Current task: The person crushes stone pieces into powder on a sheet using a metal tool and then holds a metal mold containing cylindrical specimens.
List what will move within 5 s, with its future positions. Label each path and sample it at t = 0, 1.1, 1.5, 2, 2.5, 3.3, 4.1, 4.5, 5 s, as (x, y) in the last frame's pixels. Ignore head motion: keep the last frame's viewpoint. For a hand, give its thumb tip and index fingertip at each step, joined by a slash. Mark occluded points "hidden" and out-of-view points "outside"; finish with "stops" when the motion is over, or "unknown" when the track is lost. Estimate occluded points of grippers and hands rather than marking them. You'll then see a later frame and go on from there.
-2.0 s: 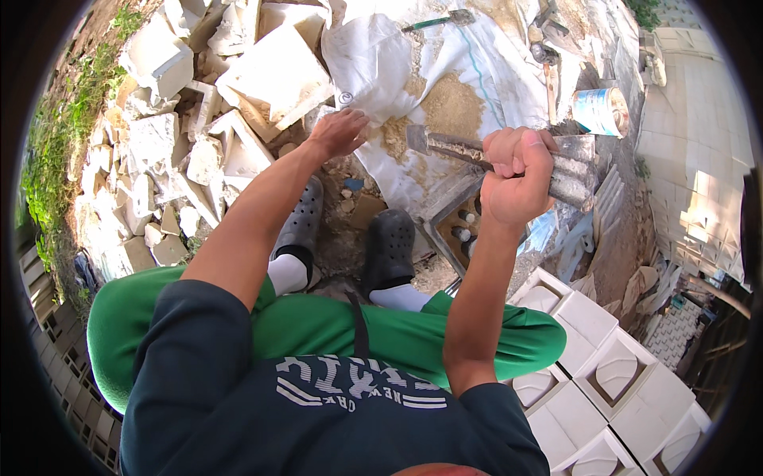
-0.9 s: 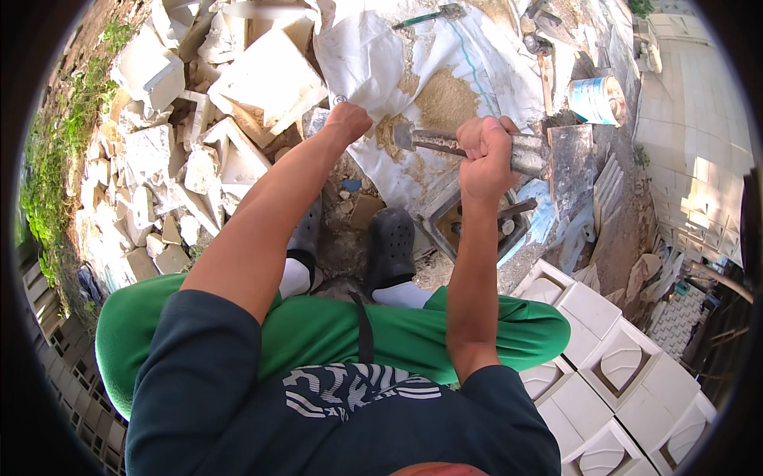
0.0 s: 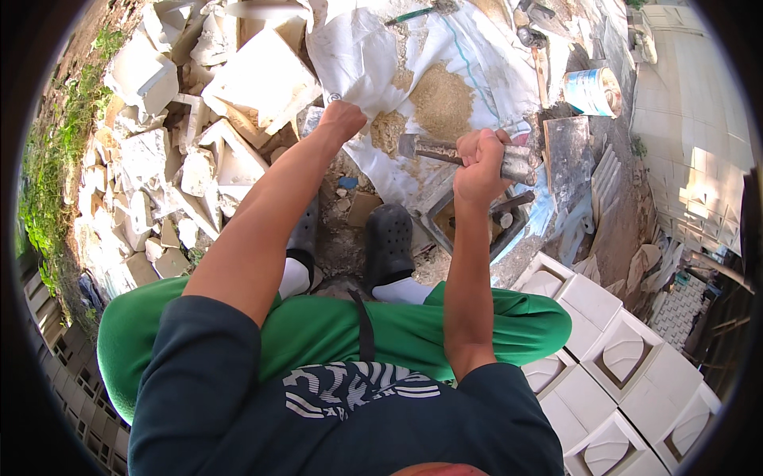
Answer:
long metal pounding tool: (465, 156) (467, 142) (476, 130) (452, 133) (450, 126) (432, 132) (458, 143) (482, 149) (454, 141)
right hand: (480, 129)/(479, 152) (478, 119)/(474, 136) (490, 108)/(488, 129) (474, 110)/(477, 135) (457, 104)/(457, 126) (441, 112)/(438, 130) (463, 120)/(468, 143) (501, 125)/(496, 143) (465, 117)/(459, 133)

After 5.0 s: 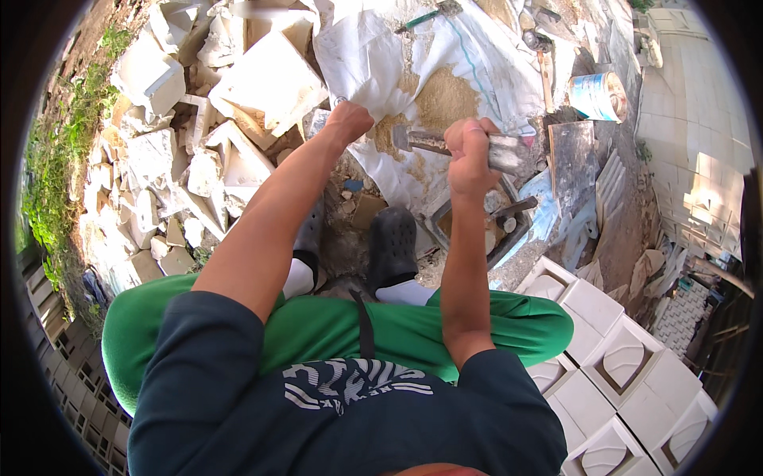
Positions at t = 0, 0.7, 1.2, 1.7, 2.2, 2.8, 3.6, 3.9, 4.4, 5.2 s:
long metal pounding tool: (455, 145) (439, 134) (442, 126) (460, 124) (475, 124) (466, 143) (465, 144) (462, 139) (474, 136) (448, 131)
right hand: (466, 121)/(461, 138) (450, 107)/(449, 127) (447, 100)/(447, 122) (465, 100)/(470, 125) (488, 92)/(487, 112) (475, 116)/(473, 130) (474, 118)/(478, 139) (474, 113)/(471, 128) (484, 107)/(486, 128) (461, 109)/(462, 129)

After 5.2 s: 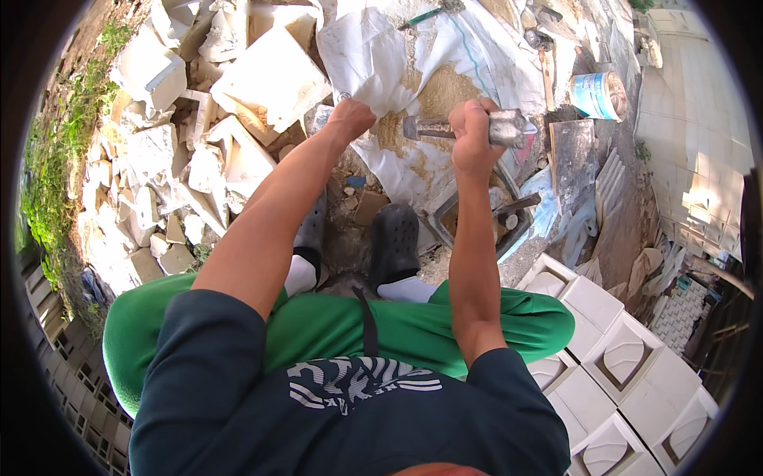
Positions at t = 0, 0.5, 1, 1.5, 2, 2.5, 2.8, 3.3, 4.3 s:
long metal pounding tool: (460, 129) (474, 142) (476, 144) (481, 148) (460, 137) (451, 139) (487, 130) (491, 125) (474, 147)
left hand: (359, 123)/(358, 127) (359, 123)/(358, 127) (353, 125)/(354, 124) (355, 125)/(354, 125) (353, 128)/(353, 125) (356, 130)/(356, 125) (353, 130)/(353, 126) (355, 124)/(355, 125) (358, 139)/(359, 124)
right hand: (473, 107)/(475, 127) (481, 120)/(476, 138) (491, 121)/(496, 148) (484, 124)/(480, 142) (471, 108)/(470, 131) (462, 109)/(460, 126) (492, 99)/(495, 127) (498, 97)/(500, 120) (474, 120)/(467, 138)

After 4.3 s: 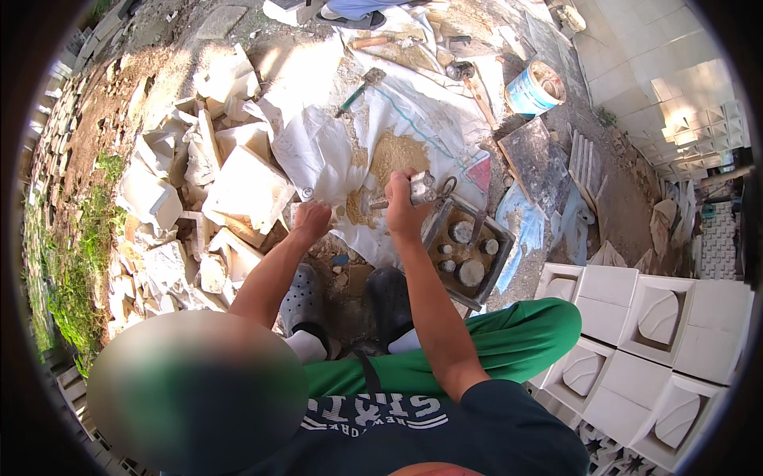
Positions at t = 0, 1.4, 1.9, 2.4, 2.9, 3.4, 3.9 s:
long metal pounding tool: (399, 195) (404, 180) (418, 188) (426, 207) (412, 205) (425, 220) (436, 215)
left hand: (330, 224)/(327, 211) (325, 231)/(320, 218) (334, 226)/(330, 215) (363, 255)/(364, 240) (367, 264)/(365, 240) stops
right hand: (390, 173)/(391, 191) (407, 153)/(411, 164) (433, 160)/(439, 174) (434, 189)/(436, 196) (425, 181)/(431, 194) (436, 191)/(438, 195) (448, 184)/(450, 200)

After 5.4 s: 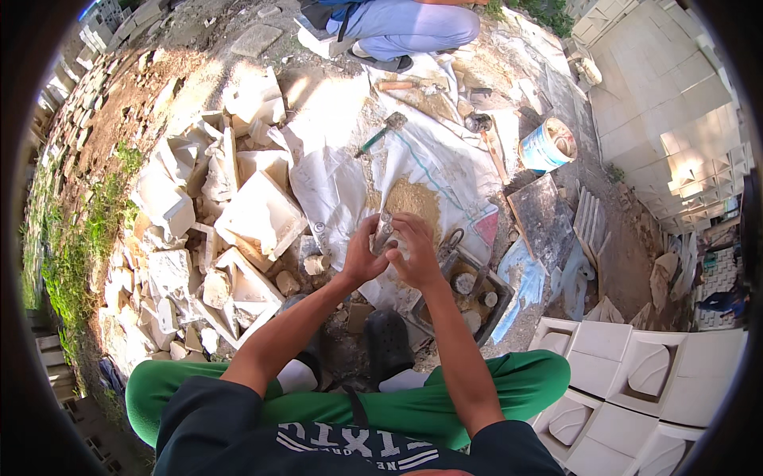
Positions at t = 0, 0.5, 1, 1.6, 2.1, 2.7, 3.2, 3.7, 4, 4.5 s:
long metal pounding tool: (381, 238) (353, 222) (364, 232) (363, 220) (369, 196) (367, 207) (355, 209) (360, 210) (358, 201) (367, 201)
left hand: (398, 241)/(387, 229) (371, 209)/(366, 224) (382, 220)/(376, 233) (379, 209)/(375, 222) (394, 187)/(387, 207) (386, 197)/(381, 214) (375, 196)/(369, 212) (376, 202)/(372, 216) (381, 193)/(377, 210) (387, 193)/(380, 209)
right hand: (393, 241)/(401, 228) (424, 290)/(442, 272) stops

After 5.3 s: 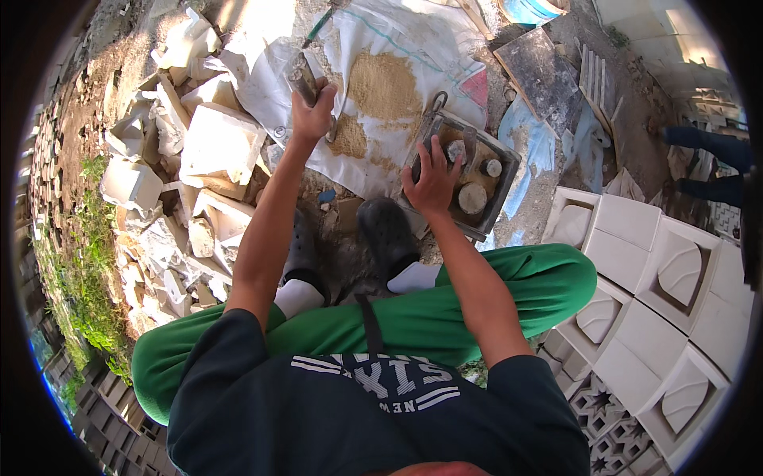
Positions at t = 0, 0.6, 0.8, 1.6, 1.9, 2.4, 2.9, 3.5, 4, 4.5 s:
long metal pounding tool: (310, 95) (304, 94) (310, 101) (327, 97) (323, 103) (314, 101) (308, 97) (304, 98) (311, 110) (309, 101)
left hand: (334, 82)/(331, 100) (325, 75)/(322, 96) (327, 83)/(327, 102) (345, 88)/(345, 107) (347, 87)/(346, 107) (332, 87)/(331, 104) (326, 81)/(325, 102) (323, 86)/(321, 106) (333, 97)/(329, 115) (330, 91)/(326, 108)

